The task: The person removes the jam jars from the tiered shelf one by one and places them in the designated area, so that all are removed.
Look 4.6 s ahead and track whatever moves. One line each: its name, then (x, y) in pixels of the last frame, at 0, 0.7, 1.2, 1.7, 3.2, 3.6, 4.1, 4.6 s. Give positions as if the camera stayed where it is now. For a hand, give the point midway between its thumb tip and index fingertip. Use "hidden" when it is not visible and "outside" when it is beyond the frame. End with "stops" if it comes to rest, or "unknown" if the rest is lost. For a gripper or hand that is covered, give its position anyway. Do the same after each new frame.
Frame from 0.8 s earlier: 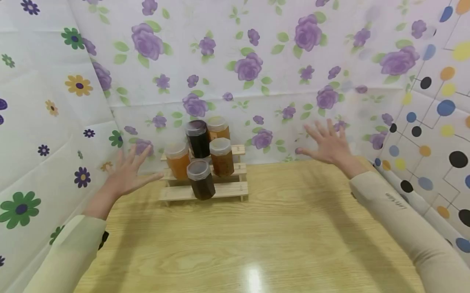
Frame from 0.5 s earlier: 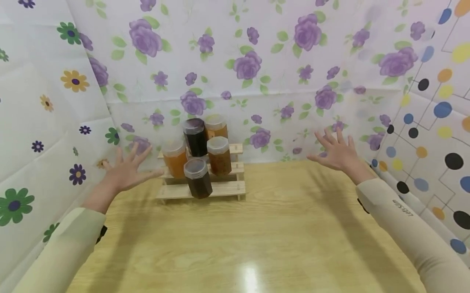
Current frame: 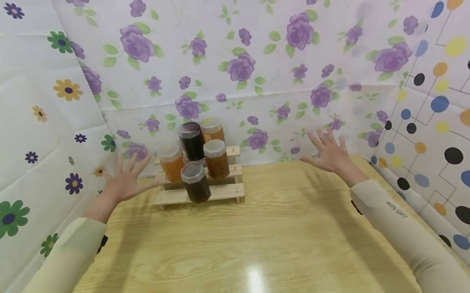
amber jam jar with label: (212, 131) (212, 131) (212, 131) (212, 131) (212, 130) (213, 132) (225, 126) (245, 104)
left hand: (155, 166) (160, 187) (161, 189) stops
right hand: (300, 145) (271, 143) (245, 138) (228, 130) (208, 126) (209, 125) (221, 113) (242, 90)

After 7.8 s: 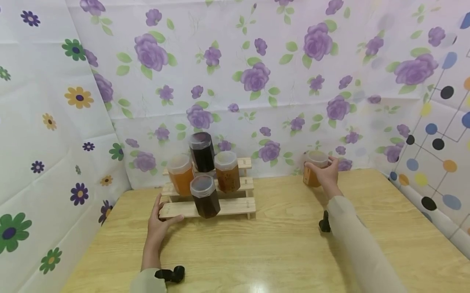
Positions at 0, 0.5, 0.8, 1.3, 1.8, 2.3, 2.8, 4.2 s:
dark purple jam jar: (202, 152) (202, 152) (202, 152) (202, 152) (202, 152) (202, 152) (202, 153) (206, 139)
right hand: (313, 158) (315, 159) (316, 147) (283, 136) (226, 134) (198, 132) (195, 138) (205, 124)

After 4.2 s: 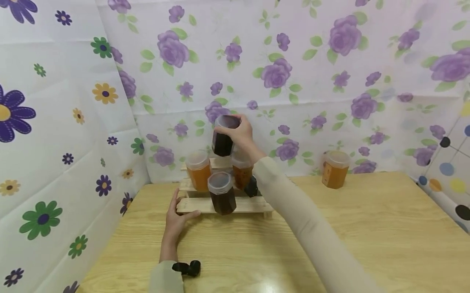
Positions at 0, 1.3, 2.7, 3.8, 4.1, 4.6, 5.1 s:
dark purple jam jar: (224, 136) (311, 119) (376, 150) (365, 172) stops
right hand: (223, 122) (308, 101) (371, 131) (359, 157) (358, 156) (357, 155) (359, 147)

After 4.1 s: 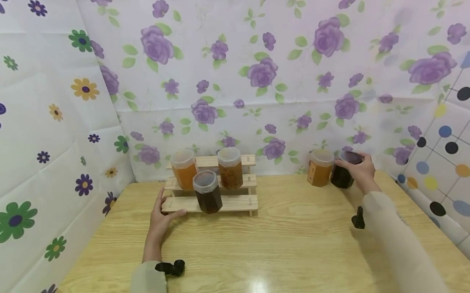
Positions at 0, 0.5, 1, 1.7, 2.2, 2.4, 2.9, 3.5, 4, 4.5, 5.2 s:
brown jam jar: (230, 168) (230, 168) (230, 168) (230, 168) (230, 168) (230, 168) (231, 168) (238, 171) (242, 171) (262, 161) (309, 170)
right hand: (341, 155) (341, 154) (342, 147) (296, 146) (250, 151) (231, 154) (224, 155) (231, 158) (236, 157) (256, 146) (304, 154)

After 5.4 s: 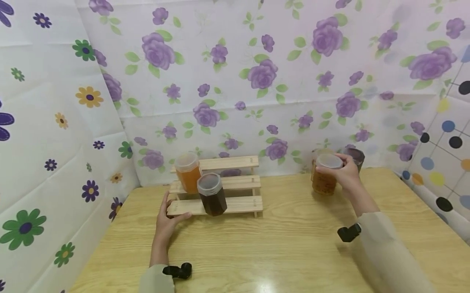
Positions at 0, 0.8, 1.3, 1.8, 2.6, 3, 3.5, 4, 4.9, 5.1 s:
orange jam jar: (188, 173) (188, 173) (188, 173) (188, 173) (188, 173) (188, 173) (188, 173) (187, 174) (189, 165) (197, 154)

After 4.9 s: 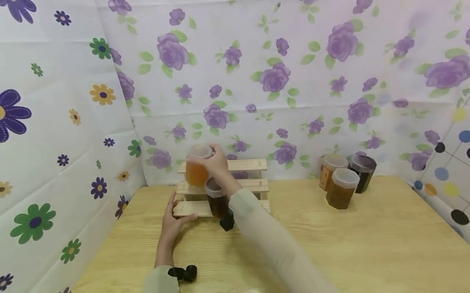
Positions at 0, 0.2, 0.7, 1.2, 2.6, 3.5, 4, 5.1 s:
orange jam jar: (198, 166) (206, 154) (254, 138) (305, 142) (378, 184) (373, 187) (369, 192) (369, 192)
right hand: (197, 151) (205, 140) (249, 122) (300, 123) (378, 167) (373, 165) (346, 152) (217, 186)

